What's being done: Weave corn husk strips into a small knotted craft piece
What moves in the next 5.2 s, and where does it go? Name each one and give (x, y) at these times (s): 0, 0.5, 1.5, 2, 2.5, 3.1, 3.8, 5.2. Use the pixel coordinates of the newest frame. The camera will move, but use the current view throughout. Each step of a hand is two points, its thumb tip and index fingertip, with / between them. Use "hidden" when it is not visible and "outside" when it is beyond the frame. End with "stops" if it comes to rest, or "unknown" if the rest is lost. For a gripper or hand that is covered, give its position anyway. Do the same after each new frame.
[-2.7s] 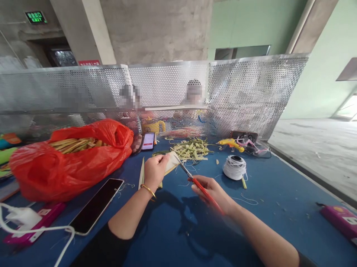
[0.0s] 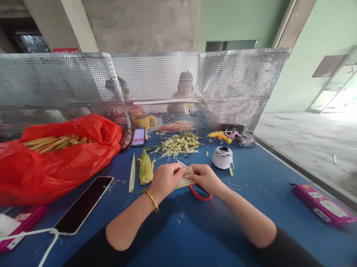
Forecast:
tapered pale green corn husk leaf: (184, 179) (181, 179) (195, 150) (186, 156) (173, 163) (193, 193) (185, 199) (183, 201)
left hand: (184, 168)/(183, 175) (184, 167)/(174, 179) (149, 141)/(147, 151) (159, 148)/(157, 144) (176, 161)/(178, 165) (191, 177)/(187, 177) (185, 171)/(186, 175) (186, 168)/(185, 175)
right hand: (184, 174)/(186, 176) (190, 172)/(189, 176) (210, 151)/(208, 157) (200, 158)/(201, 164) (203, 156)/(203, 158) (188, 167)/(192, 168) (186, 170)/(188, 173) (183, 170)/(189, 173)

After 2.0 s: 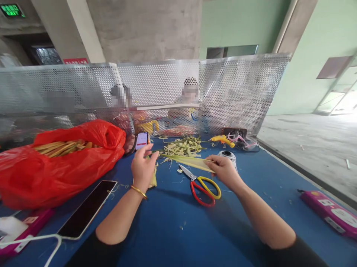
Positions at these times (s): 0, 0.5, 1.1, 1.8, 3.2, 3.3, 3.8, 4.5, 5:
tapered pale green corn husk leaf: (189, 161) (175, 167) (196, 199) (187, 205) (186, 206) (187, 206) (185, 206) (182, 211) (181, 206)
left hand: (162, 152)/(160, 149) (178, 166)/(181, 170) (193, 182)/(189, 182) (188, 175)/(189, 180) (189, 173)/(187, 180) (189, 172)/(188, 180) (188, 174)/(188, 181) (185, 174)/(182, 185) (181, 171)/(180, 181)
right hand: (203, 163)/(203, 169) (205, 161)/(206, 163) (191, 172)/(194, 173) (188, 175)/(190, 177) (185, 175)/(192, 178) (186, 173)/(193, 178) (188, 174)/(194, 182) (185, 179)/(191, 183) (178, 187)/(185, 187)

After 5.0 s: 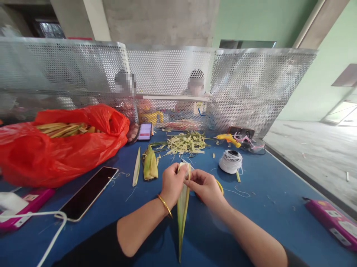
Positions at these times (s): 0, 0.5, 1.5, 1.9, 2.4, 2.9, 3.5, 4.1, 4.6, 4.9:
tapered pale green corn husk leaf: (183, 201) (184, 199) (182, 180) (180, 178) (173, 173) (178, 185) (188, 203) stops
narrow corn husk strip: hidden hidden (197, 179) (210, 230) (264, 186) (188, 205) (191, 233) stops
left hand: (185, 166)/(184, 176) (185, 163)/(183, 172) (184, 163)/(182, 173) (182, 162)/(180, 171) (174, 158)/(173, 166) (184, 161)/(181, 171) (192, 167)/(190, 175) (193, 170)/(194, 175) (193, 169)/(193, 175) (191, 167)/(189, 176)
right hand: (182, 182)/(189, 183) (183, 177)/(189, 185) (190, 182)/(189, 186) (194, 207)/(186, 211) (255, 188)/(256, 190) (190, 173)/(190, 176) (191, 169)/(193, 171) (192, 170)/(195, 172) (194, 170)/(195, 174) (191, 170)/(194, 174)

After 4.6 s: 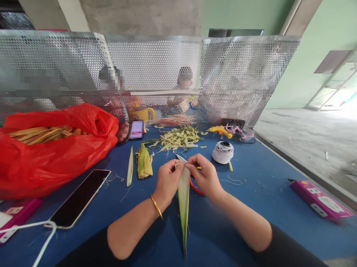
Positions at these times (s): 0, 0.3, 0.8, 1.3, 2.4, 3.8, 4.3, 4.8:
tapered pale green corn husk leaf: (184, 199) (182, 198) (182, 197) (179, 199) (174, 196) (178, 183) (176, 180) (170, 170)
narrow corn husk strip: hidden hidden hidden hidden hidden hidden (182, 172) (195, 169)
left hand: (186, 163)/(186, 169) (184, 161)/(183, 170) (184, 160)/(180, 173) (182, 159)/(177, 174) (177, 157)/(175, 167) (179, 160)/(175, 170) (175, 158)/(173, 167) (168, 154)/(166, 164)
right hand: (187, 164)/(189, 168) (184, 165)/(188, 168) (186, 166)/(188, 171) (184, 169)/(186, 175) (178, 178)/(179, 179) (180, 174)/(181, 177) (179, 177)/(180, 178) (185, 182)/(191, 182)

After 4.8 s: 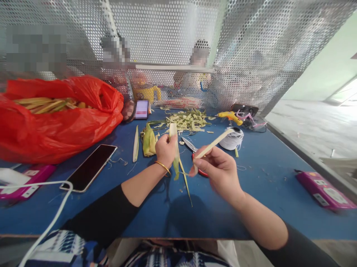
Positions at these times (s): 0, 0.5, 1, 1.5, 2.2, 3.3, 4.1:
tapered pale green corn husk leaf: (175, 151) (171, 149) (193, 175) (195, 179) (194, 179) (192, 180) (184, 178)
narrow corn husk strip: (210, 147) (193, 168) (193, 183) stops
left hand: (175, 135)/(172, 145) (172, 130)/(168, 141) (204, 150)/(198, 160) (195, 146)/(194, 153) (196, 146)/(197, 152) (193, 147)/(194, 155) (188, 145)/(189, 154)
right hand: (195, 161)/(200, 162) (188, 162)/(190, 159) (200, 142)/(201, 144) (195, 146)/(195, 148) (196, 146)/(199, 150) (194, 147)/(197, 151) (191, 153)/(194, 156)

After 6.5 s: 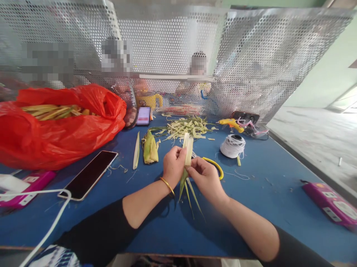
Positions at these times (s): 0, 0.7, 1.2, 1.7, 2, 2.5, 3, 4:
tapered pale green corn husk leaf: (185, 165) (177, 154) (182, 157) (186, 159) (183, 163) (184, 155) (191, 161) (170, 128)
narrow corn husk strip: (188, 195) (188, 195) (188, 195) (188, 195) (188, 195) (188, 195) (188, 195) (179, 164)
narrow corn husk strip: (194, 194) (194, 194) (194, 194) (194, 194) (194, 194) (194, 194) (194, 194) (181, 165)
narrow corn husk strip: (189, 157) (210, 174) (194, 159) (193, 160) (186, 168) (186, 157) (192, 161) (170, 128)
left hand: (185, 150)/(185, 157) (176, 141)/(176, 151) (186, 143)/(183, 151) (192, 144)/(193, 152) (191, 144)/(188, 153) (172, 134)/(174, 142) (192, 165)/(184, 173) (171, 139)/(172, 147)
right hand: (186, 168)/(188, 171) (189, 177)/(184, 181) (190, 162)/(196, 170) (190, 175)/(194, 173) (182, 177)/(187, 174) (192, 162)/(193, 172) (198, 161)/(199, 164) (193, 167)/(192, 170)

